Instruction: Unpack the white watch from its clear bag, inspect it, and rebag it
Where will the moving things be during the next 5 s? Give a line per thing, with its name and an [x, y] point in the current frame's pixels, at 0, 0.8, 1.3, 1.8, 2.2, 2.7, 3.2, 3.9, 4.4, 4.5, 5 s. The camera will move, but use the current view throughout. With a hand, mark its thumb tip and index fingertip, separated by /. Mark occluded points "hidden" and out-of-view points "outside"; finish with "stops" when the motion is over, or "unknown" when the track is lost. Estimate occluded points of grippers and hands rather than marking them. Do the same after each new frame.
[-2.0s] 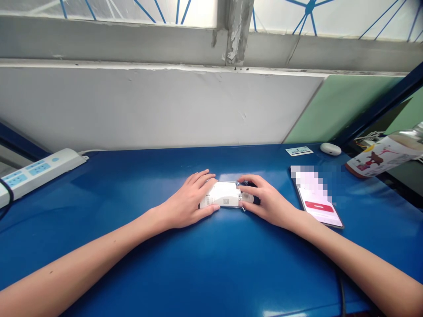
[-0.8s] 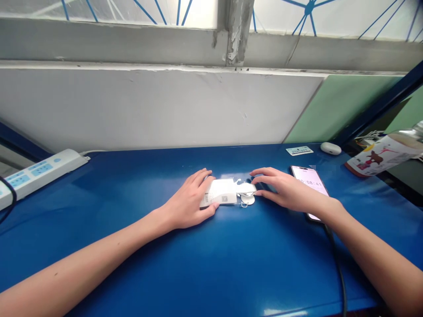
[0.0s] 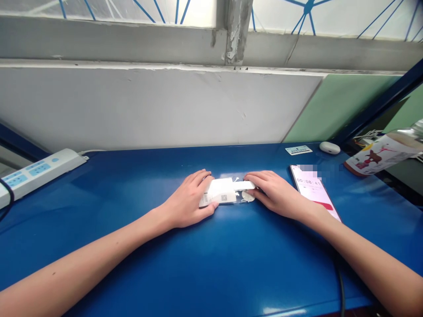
white wristwatch: [243, 186] [243, 172] [249, 167] [229, 156] [223, 159] [225, 160] [226, 157] [227, 154] [228, 152] [230, 150] [228, 158]
clear plastic bag with white card and round tag: [222, 190] [221, 192] [204, 185] stops
left hand: [215, 203]/[215, 181] [214, 198]/[211, 165] [220, 193]/[227, 178] [244, 183]/[252, 190] [235, 182]/[243, 190] [237, 183]/[249, 195] [235, 180]/[246, 192] [236, 181]/[245, 192] [235, 180]/[242, 186] [237, 182]/[242, 184] [237, 187]/[246, 188]
right hand: [250, 190]/[243, 184] [259, 179]/[249, 160] [248, 170]/[241, 167] [223, 136]/[219, 160] [225, 143]/[206, 152] [223, 144]/[203, 153] [231, 136]/[204, 151] [232, 138]/[207, 146] [232, 139]/[213, 144] [232, 137]/[216, 143] [222, 143]/[210, 150]

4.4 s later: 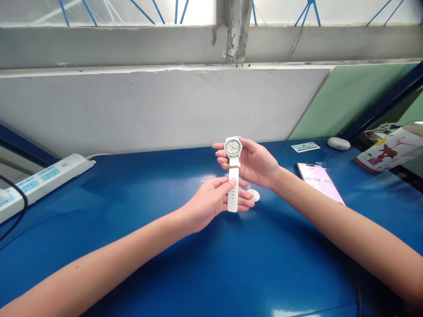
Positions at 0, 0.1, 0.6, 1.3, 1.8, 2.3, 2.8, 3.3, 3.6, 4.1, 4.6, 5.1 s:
white wristwatch: [233, 152] [235, 150] [233, 158] [231, 158] [229, 158] [242, 147] [231, 152] [224, 163] [230, 170] [231, 166] [229, 164] [228, 157]
left hand: [241, 180]/[248, 187] [243, 183]/[248, 184] [244, 187]/[253, 189] [244, 188]/[253, 194] [241, 192]/[248, 189] [248, 202]/[257, 196] [233, 173]/[235, 166] [240, 178]/[244, 189] [246, 187]/[252, 193] [240, 180]/[247, 190] [238, 178]/[246, 187] [228, 168]/[231, 171]
right hand: [236, 139]/[217, 144] [237, 136]/[220, 143] [227, 143]/[214, 151] [224, 152]/[212, 149] [227, 146]/[210, 150] [245, 134]/[230, 133] [229, 141]/[227, 146] [220, 155]/[215, 156] [227, 141]/[210, 159] [243, 124]/[213, 152] [250, 119]/[216, 149] [231, 138]/[214, 148]

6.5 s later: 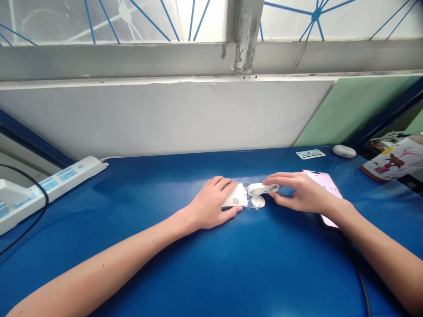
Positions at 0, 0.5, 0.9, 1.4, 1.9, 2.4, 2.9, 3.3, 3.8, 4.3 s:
white wristwatch: [260, 188] [258, 191] [253, 192] [249, 191] [248, 192] hidden hidden hidden hidden hidden
right hand: [273, 192]/[263, 188] [268, 198]/[258, 191] [257, 199]/[246, 191] [263, 196]/[254, 196] [261, 200]/[252, 192] [255, 226]/[243, 196] [262, 196]/[256, 188] [256, 211]/[244, 189] [255, 215]/[242, 189] [251, 217]/[240, 189]

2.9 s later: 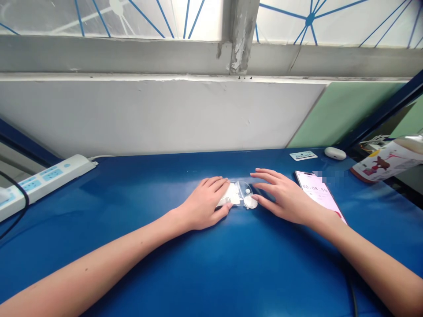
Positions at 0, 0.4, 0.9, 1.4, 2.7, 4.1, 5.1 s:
white wristwatch: hidden hidden hidden hidden hidden [241, 188] [238, 196]
clear plastic bag with white card and round tag: [229, 195] [229, 195] [229, 195] [230, 194] [229, 194] [240, 192] [239, 204]
left hand: [231, 205]/[233, 185] [232, 204]/[234, 185] [232, 205]/[234, 185] [232, 205]/[234, 186] [232, 208]/[226, 181] [233, 214]/[227, 167] [234, 211]/[236, 184]
right hand: [255, 198]/[250, 189] [249, 212]/[237, 190] [247, 216]/[236, 190] [244, 218]/[233, 190] [240, 205]/[233, 191] [257, 179]/[254, 185] [247, 227]/[238, 182]

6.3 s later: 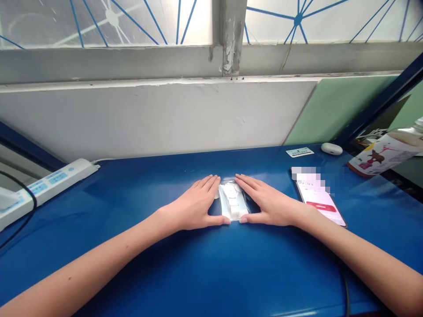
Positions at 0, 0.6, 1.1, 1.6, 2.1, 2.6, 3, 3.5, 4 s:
left hand: [230, 223]/[223, 181] [228, 225]/[221, 180] [224, 217]/[222, 180] [223, 211]/[220, 186] [223, 218]/[221, 185] [222, 218]/[218, 187] [222, 218]/[219, 188] [221, 215]/[220, 187] [219, 207]/[221, 190]

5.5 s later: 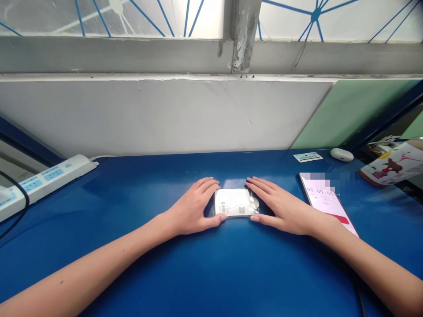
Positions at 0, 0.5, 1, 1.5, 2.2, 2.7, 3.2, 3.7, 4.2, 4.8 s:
right hand: [254, 219]/[245, 184] [253, 219]/[246, 184] [253, 219]/[247, 185] [252, 219]/[246, 184] [251, 203]/[242, 188] [257, 202]/[242, 181] [260, 203]/[238, 184] [259, 202]/[239, 187] [259, 200]/[241, 190] [256, 201]/[247, 198]

